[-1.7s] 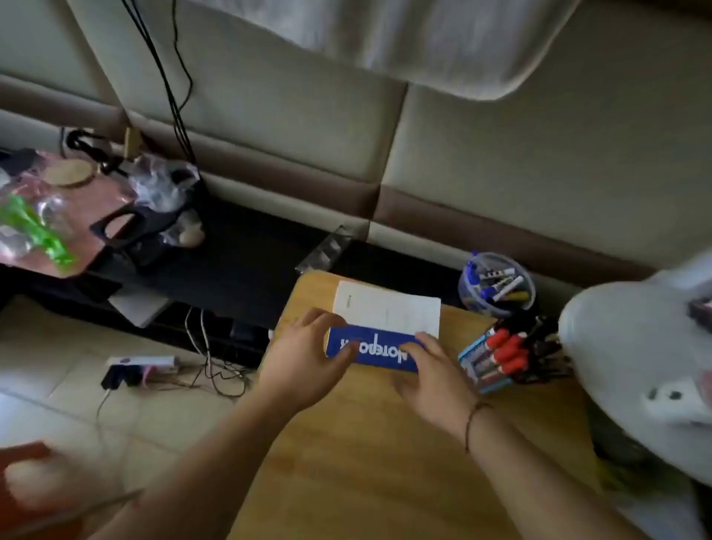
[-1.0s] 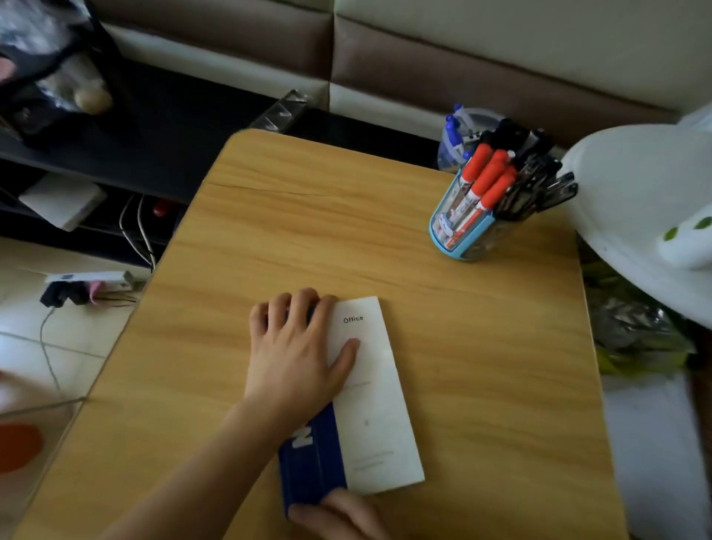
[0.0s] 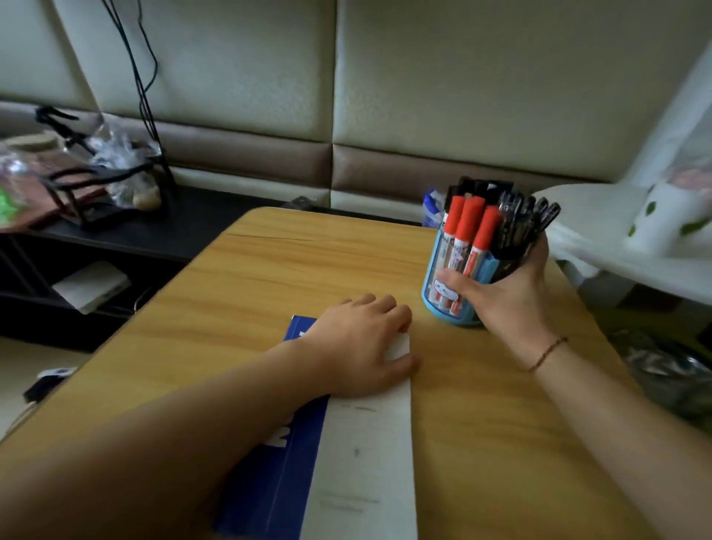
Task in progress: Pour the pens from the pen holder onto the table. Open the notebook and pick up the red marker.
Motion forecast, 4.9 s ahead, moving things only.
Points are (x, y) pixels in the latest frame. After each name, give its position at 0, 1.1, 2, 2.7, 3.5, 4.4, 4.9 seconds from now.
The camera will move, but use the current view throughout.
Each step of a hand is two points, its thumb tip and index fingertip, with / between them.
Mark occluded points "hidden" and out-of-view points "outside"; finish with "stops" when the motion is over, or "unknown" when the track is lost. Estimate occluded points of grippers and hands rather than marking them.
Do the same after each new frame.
blue pen holder: (467, 281) (441, 300) (424, 223) (487, 237) (541, 245) (519, 233) (518, 250)
bunch of pens and markers: (495, 220) (442, 227) (354, 238) (376, 272) (392, 295) (374, 272) (374, 272)
left hand: (421, 353)/(406, 327) (430, 185)/(410, 157) (384, 285)/(358, 209) (391, 319)/(378, 240) (432, 267)/(420, 253) (557, 241)/(500, 154) (504, 248)/(489, 211)
right hand: (440, 276)/(514, 221) (411, 330)/(463, 254) (426, 211)/(480, 168) (511, 199)/(518, 189) (590, 202)/(558, 206) (575, 249)/(581, 237) (440, 377)/(439, 337)

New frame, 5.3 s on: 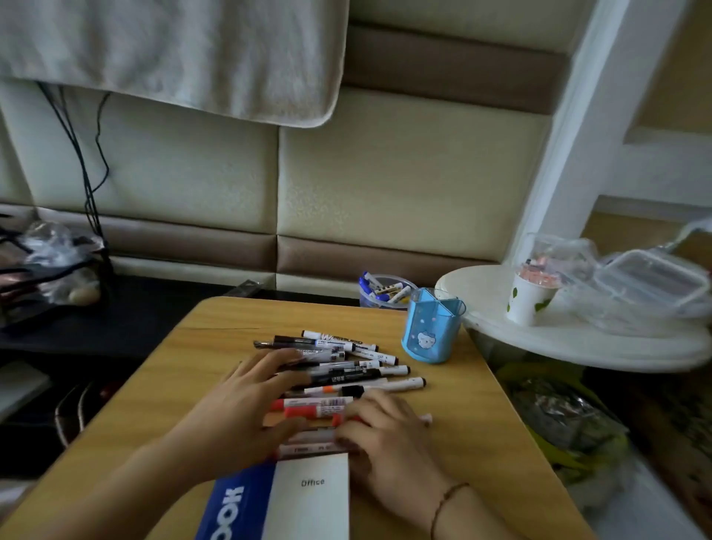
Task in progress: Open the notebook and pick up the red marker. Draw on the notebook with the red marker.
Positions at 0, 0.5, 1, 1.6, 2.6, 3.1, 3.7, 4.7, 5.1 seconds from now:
blue and white notebook: (278, 503) (278, 503) (278, 503) (278, 503) outside outside outside outside outside
red whiteboard marker: (311, 435) (300, 413) (404, 460) (460, 455) (472, 531) (453, 530) (445, 527) outside outside
red whiteboard marker: (384, 421) (369, 417) (382, 440) stops
left hand: (311, 423)/(322, 370) (263, 451)/(268, 385) (368, 463)/(371, 449) (362, 351)/(363, 326) outside outside outside outside outside
right hand: (338, 456)/(331, 439) (317, 414)/(322, 402) (354, 449)/(358, 449) (438, 432)/(422, 429) (425, 534)/(440, 500) outside/(424, 507) outside/(417, 512) outside outside

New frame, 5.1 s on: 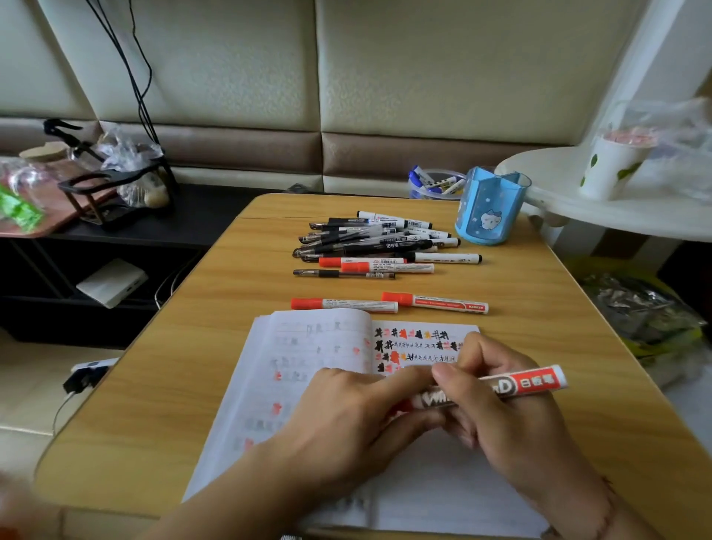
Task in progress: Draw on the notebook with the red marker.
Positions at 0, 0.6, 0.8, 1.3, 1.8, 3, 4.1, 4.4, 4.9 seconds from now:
red whiteboard marker: (473, 389) (504, 348) (488, 370) (484, 378) (480, 380) (449, 383) (577, 351) outside hidden
left hand: (446, 414)/(443, 374) (436, 460)/(405, 372) (422, 428)/(397, 367) (418, 430)/(401, 372) (422, 430)/(402, 374) (391, 394)/(411, 341) (442, 325)/(431, 300) outside outside
right hand: (440, 369)/(466, 396) (476, 327)/(453, 354) (414, 363)/(452, 391) (422, 376)/(457, 401) (419, 377)/(459, 401) (421, 364)/(425, 401) (571, 339)/(565, 353) outside outside

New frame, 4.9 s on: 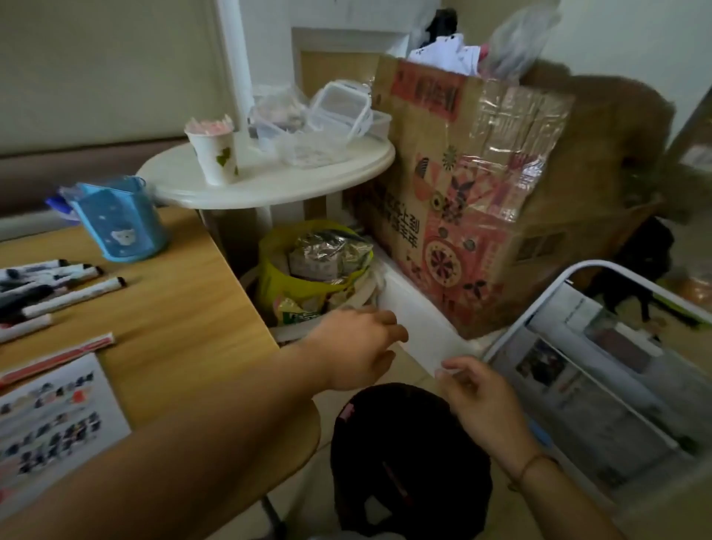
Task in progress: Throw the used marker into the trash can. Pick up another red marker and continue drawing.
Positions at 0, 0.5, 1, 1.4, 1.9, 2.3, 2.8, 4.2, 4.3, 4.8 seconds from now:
red whiteboard marker: (53, 361) (53, 361) outside outside outside outside outside outside outside outside
left hand: (396, 353)/(409, 332) (64, 371)/(64, 342) outside outside outside outside outside outside outside outside
right hand: (436, 372)/(439, 369) (106, 326)/(103, 304) (4, 332)/outside outside outside outside outside outside outside outside

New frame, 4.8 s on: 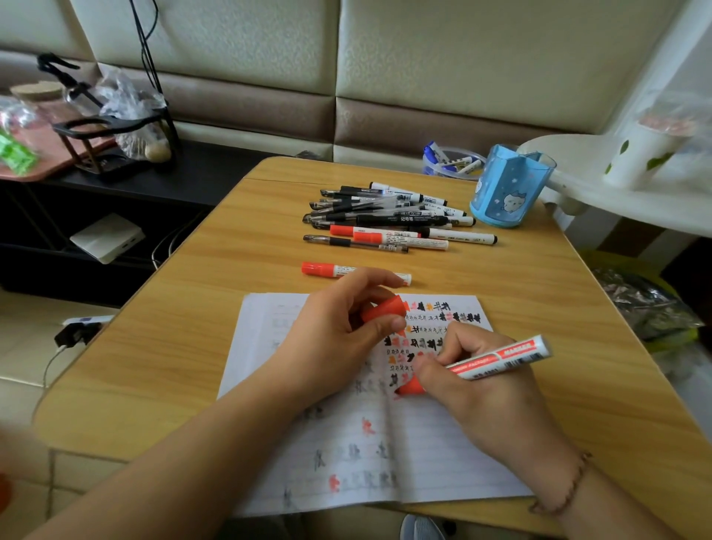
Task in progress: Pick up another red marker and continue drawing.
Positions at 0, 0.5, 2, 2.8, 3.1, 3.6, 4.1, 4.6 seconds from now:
red whiteboard marker: (474, 366) (519, 341) (546, 318) (531, 342) (531, 342) (558, 343) (545, 346) (552, 350)
left hand: (403, 319)/(404, 283) (403, 316)/(408, 299) (413, 324)/(415, 276) (413, 340)/(422, 317) (412, 340)/(417, 325) stops
right hand: (414, 358)/(456, 383) (459, 326)/(467, 340) (521, 343)/(518, 296) (545, 298)/(525, 275) (528, 281)/(510, 263) (515, 309)/(519, 281) (500, 308)/(503, 273) (501, 290)/(505, 266)

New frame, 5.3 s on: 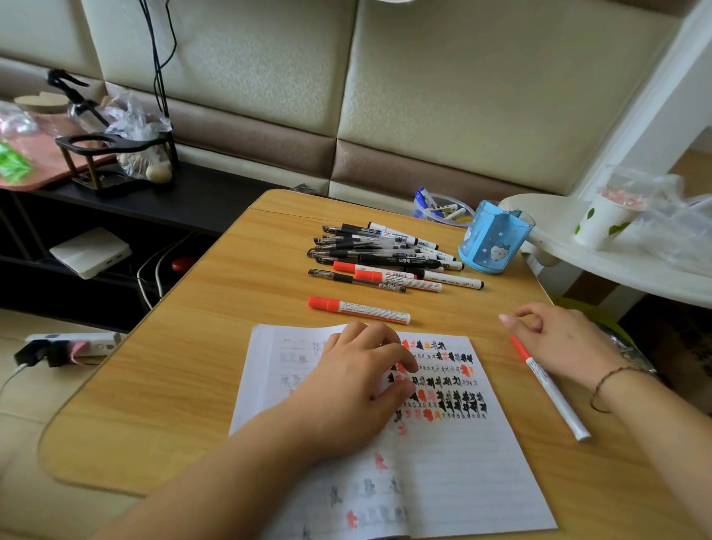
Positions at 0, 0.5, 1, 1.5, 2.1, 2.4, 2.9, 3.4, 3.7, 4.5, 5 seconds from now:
red whiteboard marker: (548, 387) (547, 374) (423, 313) (434, 308) (487, 344) (496, 356) (490, 341) stops
red whiteboard marker: (359, 311) (359, 311) (359, 311) (428, 339) (411, 328) (420, 330) (513, 435) (602, 431) (509, 403) (483, 403) (510, 394)
left hand: (420, 378)/(423, 365) (406, 384)/(425, 364) (404, 385)/(420, 363) (418, 345)/(406, 330) (405, 339)/(392, 350) (409, 344)/(387, 353) (475, 401)/(471, 393) (464, 405)/(467, 378) (391, 369)/(405, 361) (387, 376)/(403, 368) (386, 360)/(427, 322)
right hand: (498, 312)/(509, 309) (521, 361)/(514, 334) (385, 310)/(398, 306) (466, 361)/(457, 329) (488, 350)/(489, 349) (489, 331)/(489, 340) (477, 442)/(474, 387) (555, 404)/(537, 399) (441, 393)/(455, 398) (422, 397)/(462, 421) (442, 388)/(459, 404)

